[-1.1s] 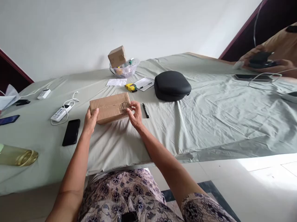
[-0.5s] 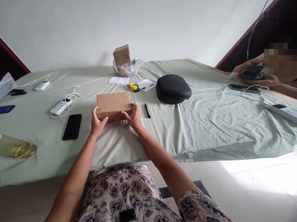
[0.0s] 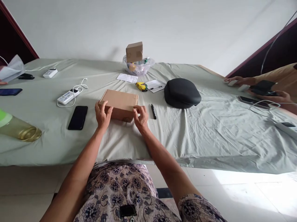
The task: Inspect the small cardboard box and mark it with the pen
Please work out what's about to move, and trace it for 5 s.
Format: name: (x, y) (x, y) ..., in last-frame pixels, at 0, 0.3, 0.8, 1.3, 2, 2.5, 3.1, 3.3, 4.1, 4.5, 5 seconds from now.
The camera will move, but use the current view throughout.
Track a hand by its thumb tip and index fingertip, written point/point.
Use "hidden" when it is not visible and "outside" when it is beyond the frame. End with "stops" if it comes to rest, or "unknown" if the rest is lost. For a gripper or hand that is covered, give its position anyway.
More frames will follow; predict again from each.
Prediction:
flat brown cardboard box: (119, 104) (123, 104) (123, 103) (119, 101) (127, 100) (122, 100) (130, 105) (131, 107) (120, 102) stops
left hand: (112, 107)/(107, 102) (113, 112)/(117, 106) (121, 116)/(118, 107) (112, 114)/(110, 105) (114, 113)/(114, 111) (112, 112)/(112, 111) (111, 112)/(114, 109) (110, 111)/(114, 109) (110, 111)/(103, 102) (109, 117)/(105, 111) (118, 113)/(100, 104)
right hand: (133, 110)/(133, 108) (120, 118)/(118, 115) (132, 110)/(132, 107) (136, 108)/(133, 108) (133, 110)/(132, 105) (125, 119)/(129, 105) (138, 108)/(150, 95) (148, 104)/(148, 98) (134, 110)/(135, 107) (131, 116)/(133, 111) (124, 112)/(137, 102)

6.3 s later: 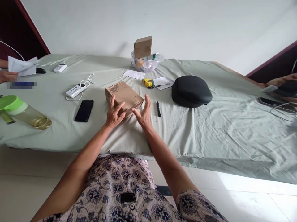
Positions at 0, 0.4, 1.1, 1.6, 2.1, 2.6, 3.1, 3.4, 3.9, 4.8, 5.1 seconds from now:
flat brown cardboard box: (124, 98) (126, 100) (120, 96) (126, 94) (127, 95) (130, 97) (131, 101) (130, 98) (129, 96) (130, 101) (127, 100)
left hand: (126, 112)/(124, 104) (125, 112)/(124, 104) (109, 104)/(109, 98) (114, 106)/(113, 100) (111, 104)/(112, 100) (111, 104)/(112, 101) (109, 103)/(109, 104) (108, 100)/(106, 105) (109, 104)/(108, 104) (124, 107)/(118, 102) (117, 105)/(116, 100)
right hand: (131, 109)/(144, 94) (141, 102)/(145, 98) (135, 105)/(133, 103) (130, 109)/(137, 97) unknown

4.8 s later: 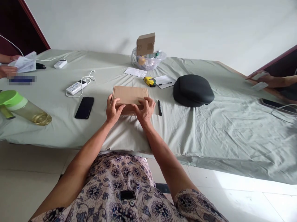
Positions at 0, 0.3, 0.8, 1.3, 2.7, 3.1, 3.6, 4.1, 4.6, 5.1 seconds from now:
flat brown cardboard box: (130, 99) (128, 98) (124, 95) (125, 96) (122, 96) (120, 95) stops
black marker pen: (160, 107) (160, 107) (160, 107) (160, 107) (160, 107) (159, 105) (152, 99) (143, 111) (141, 111) (149, 110)
left hand: (124, 104)/(119, 100) (117, 102)/(116, 98) (110, 100)/(110, 96) (113, 102)/(109, 94) (115, 102)/(101, 89) (113, 100)/(99, 88) stops
right hand: (132, 103)/(138, 102) (145, 100)/(145, 98) (134, 109)/(138, 100) (134, 110)/(138, 107) (135, 102)/(137, 107) (155, 107)/(154, 106) (151, 98)/(149, 94) (135, 108)/(136, 107) (133, 108)/(134, 107) (141, 104)/(140, 104)

